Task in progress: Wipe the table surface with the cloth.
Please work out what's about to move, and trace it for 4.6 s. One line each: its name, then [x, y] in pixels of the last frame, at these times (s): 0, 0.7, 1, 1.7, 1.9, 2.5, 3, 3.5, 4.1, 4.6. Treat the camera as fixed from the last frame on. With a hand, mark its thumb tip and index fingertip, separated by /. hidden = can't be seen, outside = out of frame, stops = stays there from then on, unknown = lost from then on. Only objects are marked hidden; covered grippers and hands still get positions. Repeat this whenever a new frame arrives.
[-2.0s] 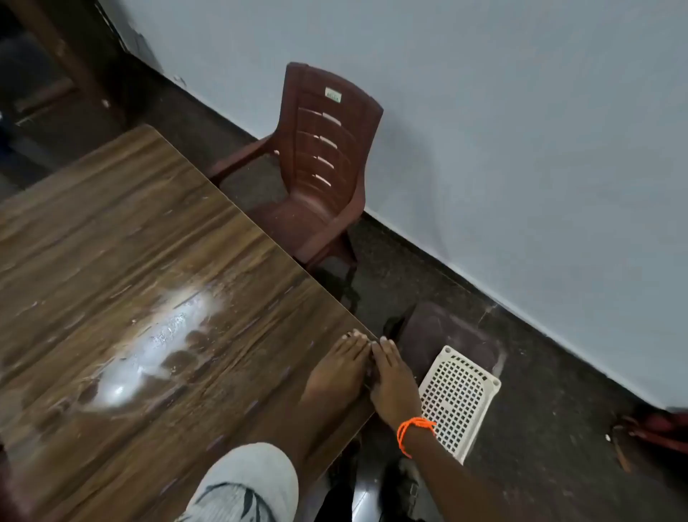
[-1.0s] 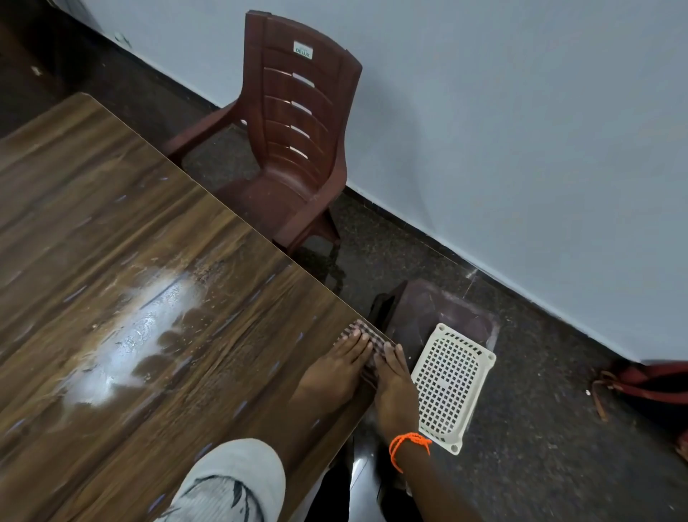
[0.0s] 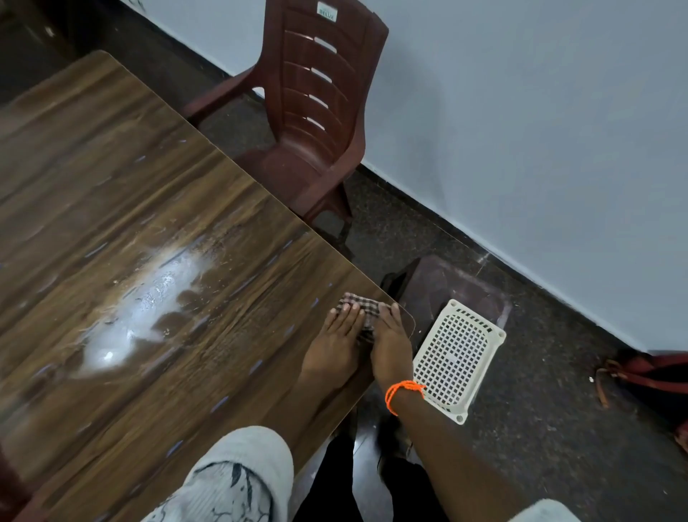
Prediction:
folded checkered cloth: [364, 313] [349, 327] [338, 370] [337, 394] [346, 365] [328, 392] [287, 427] [283, 405] [274, 437] [235, 503]
left hand: [357, 338]/[360, 307] [347, 353]/[344, 321] [342, 409]/[338, 373] [348, 433]/[338, 398] [353, 393]/[341, 361] [343, 422]/[325, 389] [300, 464]/[288, 428] [286, 438]/[278, 402] [279, 473]/[272, 436] outside/[237, 513]
right hand: [380, 332]/[369, 310] [364, 343]/[356, 330] [361, 385]/[350, 365] [362, 404]/[352, 382] [367, 370]/[359, 358] [355, 401]/[344, 382] [313, 439]/[304, 414] [303, 416]/[299, 397] [296, 452]/[292, 441] [261, 520]/[251, 498]

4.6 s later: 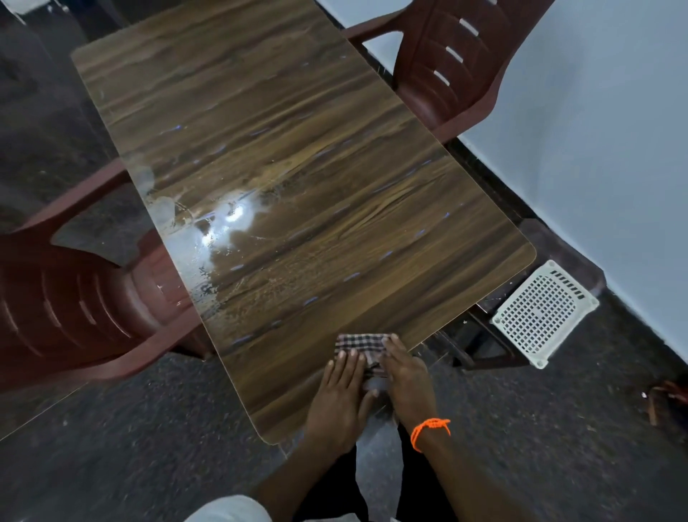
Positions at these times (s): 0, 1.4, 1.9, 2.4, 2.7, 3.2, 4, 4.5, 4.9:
folded checkered cloth: [364, 350] [296, 386] [284, 369] [277, 422] [282, 371] [245, 382] [231, 352] [298, 336] [283, 304]
left hand: [374, 390]/[363, 359] [310, 422]/[293, 393] [298, 396]/[281, 373] [307, 454]/[282, 432] [299, 396]/[281, 374] [261, 411]/[244, 389] [243, 379]/[228, 358] [306, 364]/[296, 340] [287, 330]/[280, 308]
right hand: [384, 369]/[378, 350] [320, 399]/[310, 376] [310, 376]/[301, 361] [307, 425]/[294, 412] [311, 373]/[299, 361] [269, 392]/[259, 373] [255, 361]/[245, 347] [326, 350]/[315, 336] [304, 313]/[297, 297]

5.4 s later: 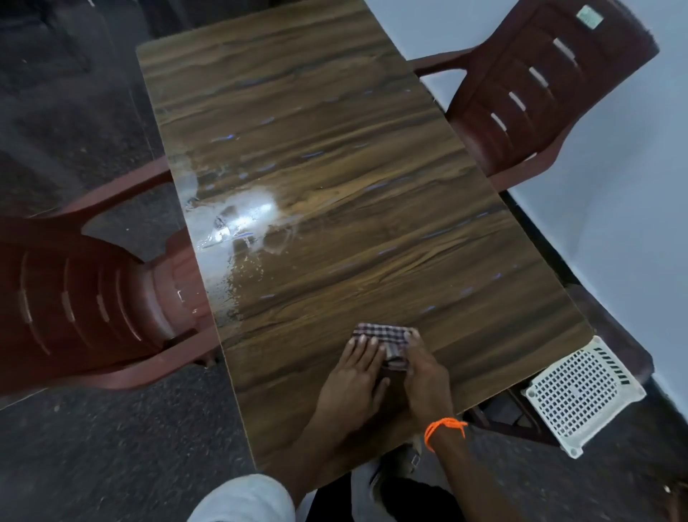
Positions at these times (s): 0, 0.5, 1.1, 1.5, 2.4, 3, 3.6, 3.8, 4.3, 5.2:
folded checkered cloth: [386, 343] [379, 358] [413, 313] [474, 315] [512, 286] [514, 292] [504, 257] [516, 280] [504, 227] [501, 207]
left hand: [385, 377]/[380, 346] [390, 397]/[377, 365] [424, 342]/[409, 318] [484, 344]/[468, 321] [513, 311]/[502, 284] [520, 324]/[506, 294] [512, 285]/[493, 258] [524, 310]/[508, 280] [504, 249]/[493, 224] [503, 224]/[496, 204]
right hand: [411, 367]/[402, 341] [406, 377]/[397, 354] [444, 325]/[433, 309] [504, 333]/[495, 313] [539, 303]/[531, 285] [541, 313]/[536, 293] [525, 276]/[518, 260] [541, 305]/[535, 288] [522, 246]/[517, 232] [511, 237]/[505, 214]

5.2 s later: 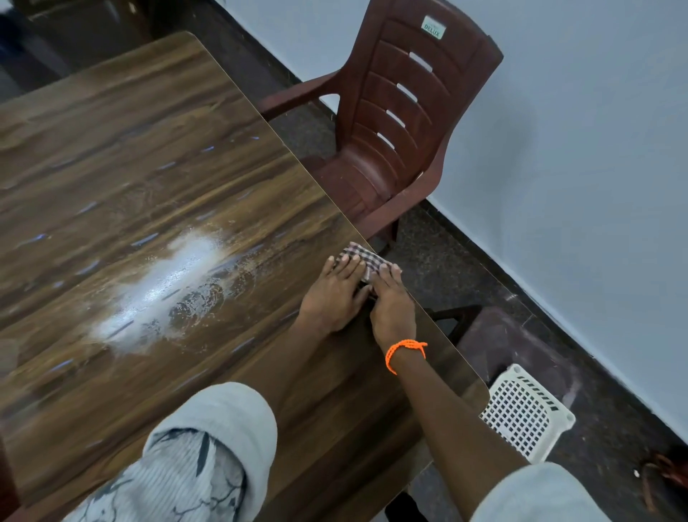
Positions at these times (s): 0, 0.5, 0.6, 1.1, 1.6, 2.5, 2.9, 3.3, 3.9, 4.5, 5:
folded checkered cloth: [365, 264] [374, 305] [371, 291] [325, 326] [323, 312] [277, 327] [288, 388] [250, 356] [245, 412] [177, 452] [166, 423]
left hand: [368, 285]/[362, 259] [388, 328]/[368, 302] [385, 312]/[364, 288] [338, 350]/[321, 326] [334, 338]/[313, 309] [286, 354]/[266, 326] [307, 418]/[278, 386] [258, 381]/[241, 350] [238, 454]/[233, 402] [171, 499]/[170, 440] [151, 465]/[158, 411]
right hand: [383, 296]/[372, 270] [396, 329]/[390, 310] [392, 311]/[387, 294] [350, 347]/[343, 326] [349, 336]/[338, 316] [301, 347]/[291, 329] [324, 407]/[310, 390] [276, 371]/[272, 352] [266, 448]/[266, 417] [199, 487]/[194, 458] [184, 456]/[184, 427]

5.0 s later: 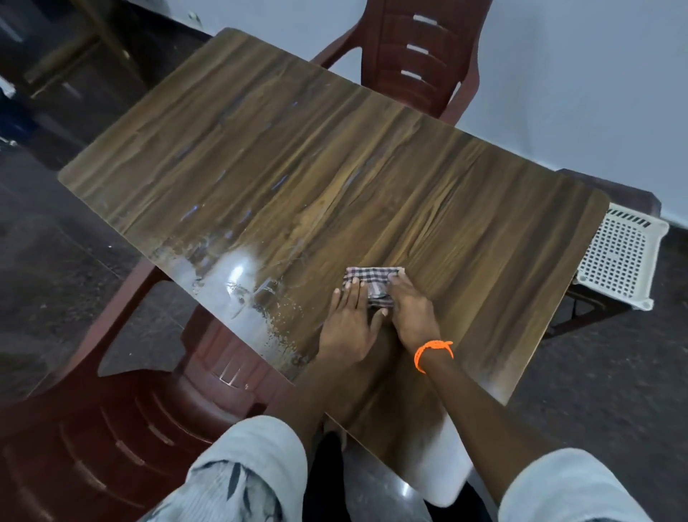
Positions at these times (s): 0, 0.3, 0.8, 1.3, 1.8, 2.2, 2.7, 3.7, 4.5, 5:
folded checkered cloth: [374, 285] [364, 329] [349, 314] [341, 372] [290, 357] [312, 362] [267, 357] [292, 334] [313, 306] [324, 248]
left hand: [383, 308]/[362, 282] [371, 366]/[353, 331] [348, 351]/[336, 318] [349, 416]/[330, 378] [294, 390]/[279, 363] [319, 397]/[302, 368] [270, 388]/[259, 361] [298, 364]/[286, 337] [316, 337]/[305, 309] [320, 269]/[313, 252]
right hand: [398, 304]/[387, 286] [393, 353]/[381, 333] [376, 340]/[364, 316] [371, 391]/[358, 374] [317, 375]/[304, 360] [346, 372]/[332, 351] [298, 381]/[284, 357] [316, 364]/[300, 337] [344, 330]/[325, 308] [347, 268]/[335, 253]

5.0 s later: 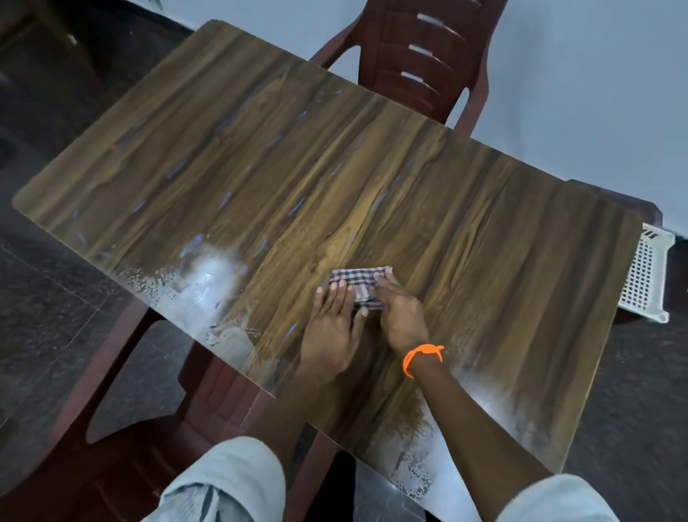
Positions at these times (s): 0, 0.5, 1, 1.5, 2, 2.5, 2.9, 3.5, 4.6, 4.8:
folded checkered cloth: [360, 286] [404, 283] [378, 275] [414, 226] [425, 243] [413, 204] [459, 194] [451, 197] [470, 136] [448, 132]
left hand: [361, 312]/[347, 290] [411, 313]/[389, 282] [385, 300]/[365, 281] [418, 244]/[402, 223] [431, 265]/[411, 242] [421, 224]/[399, 206] [460, 211]/[443, 190] [463, 215]/[439, 197] [471, 147]/[458, 128] [448, 147]/[435, 127]
right hand: [388, 308]/[372, 291] [431, 304]/[420, 285] [409, 292]/[393, 275] [440, 248]/[427, 227] [454, 267]/[440, 247] [439, 226]/[425, 205] [482, 218]/[471, 199] [478, 220]/[466, 201] [488, 157]/[479, 145] [467, 150]/[457, 143]

